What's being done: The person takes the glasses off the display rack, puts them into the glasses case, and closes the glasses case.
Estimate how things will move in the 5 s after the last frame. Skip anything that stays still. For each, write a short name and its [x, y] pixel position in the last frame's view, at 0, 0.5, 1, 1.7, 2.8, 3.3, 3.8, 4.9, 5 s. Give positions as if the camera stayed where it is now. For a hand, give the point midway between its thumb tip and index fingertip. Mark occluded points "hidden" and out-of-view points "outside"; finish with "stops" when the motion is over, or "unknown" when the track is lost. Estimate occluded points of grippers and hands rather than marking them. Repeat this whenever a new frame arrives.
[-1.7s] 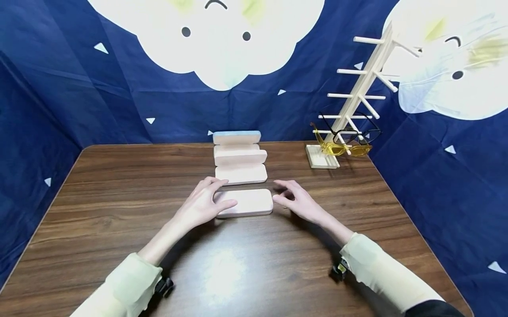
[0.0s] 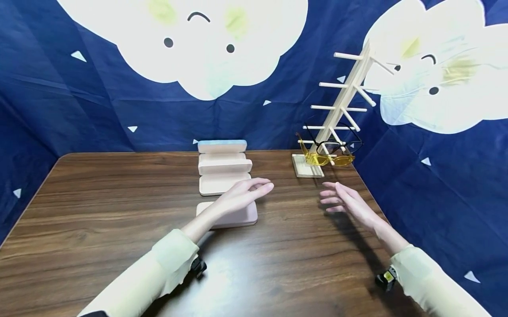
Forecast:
left hand: [265, 184] [282, 176] [290, 162] [299, 156] [306, 157] stops
right hand: [325, 185] [339, 175] [348, 163] [345, 156] stops

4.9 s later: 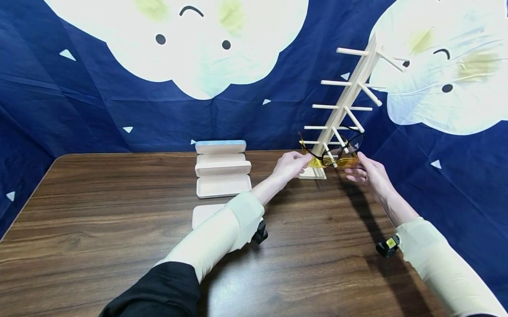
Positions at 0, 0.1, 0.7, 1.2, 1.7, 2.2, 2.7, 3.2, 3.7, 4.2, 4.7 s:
black-framed glasses: [341, 151] [341, 151] [341, 151] [341, 151] [341, 151] [343, 151] [343, 150] [343, 150] [347, 149] [351, 158] [343, 169]
left hand: [305, 159] [305, 159] [304, 159] [304, 160] [307, 163] [310, 163] [312, 160] [314, 158] [316, 156] [318, 158] [311, 166]
right hand: [348, 157] [348, 157] [350, 158] [355, 155] [361, 146] [361, 140] [356, 134] [353, 135] [359, 135] [368, 147] [365, 158]

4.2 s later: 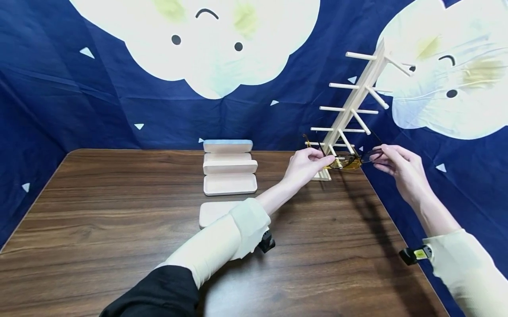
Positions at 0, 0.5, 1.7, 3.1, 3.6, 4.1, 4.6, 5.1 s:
black-framed glasses: [357, 158] [350, 169] [264, 180] [234, 193] stops
left hand: [324, 158] [318, 165] [231, 174] [200, 183] [203, 187] [207, 190] [206, 192] [201, 186]
right hand: [374, 149] [371, 160] [282, 174] [253, 185] [254, 182] [256, 181] [255, 181] [250, 187]

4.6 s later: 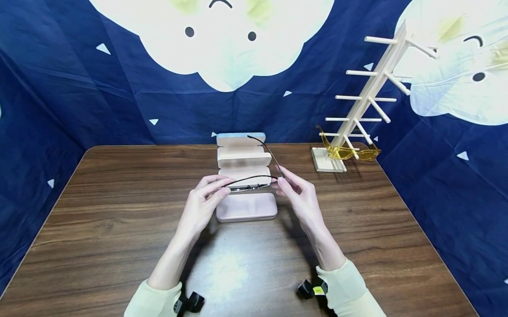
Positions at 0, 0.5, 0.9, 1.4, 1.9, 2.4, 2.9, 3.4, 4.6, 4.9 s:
black-framed glasses: [253, 187] [250, 186] [251, 181] [247, 175] stops
left hand: [223, 184] [218, 179] [220, 174] [218, 169] [218, 170] [217, 171] [215, 173] [213, 161] [218, 163] [219, 166]
right hand: [272, 173] [267, 178] [267, 175] [261, 169] [259, 170] [259, 170] [260, 168] [262, 158] [257, 162] [256, 165]

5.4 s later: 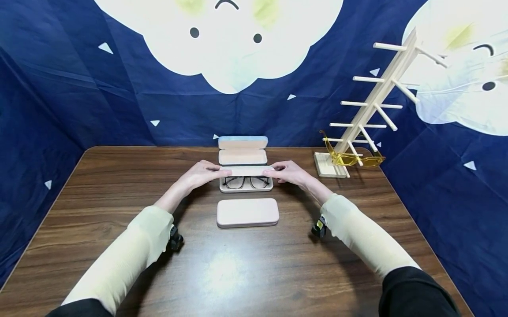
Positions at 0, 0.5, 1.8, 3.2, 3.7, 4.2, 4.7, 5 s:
left hand: [219, 171] [218, 173] [222, 172] [293, 172] [316, 162] [329, 155] [331, 156] [329, 160]
right hand: [258, 173] [258, 176] [265, 172] [347, 185] [378, 170] [377, 156] [381, 155] [382, 164]

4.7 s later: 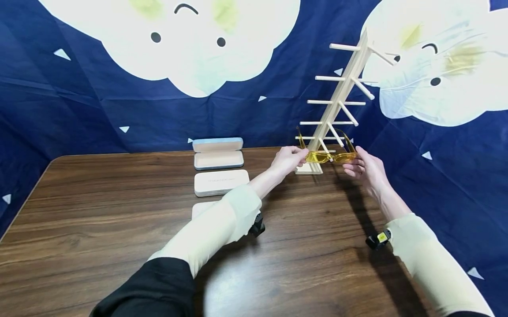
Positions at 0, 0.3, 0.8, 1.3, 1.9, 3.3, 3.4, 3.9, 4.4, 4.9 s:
yellow glasses: [331, 158] [331, 165] [312, 181] [274, 185] [239, 189] [230, 194] stops
left hand: [302, 153] [300, 158] [279, 172] [236, 175] [200, 179] [198, 193] [198, 193] [195, 193] [193, 192] [191, 192]
right hand: [349, 150] [349, 159] [331, 176] [293, 178] [260, 181] [250, 178] [249, 179] [247, 181] [247, 184] [245, 190]

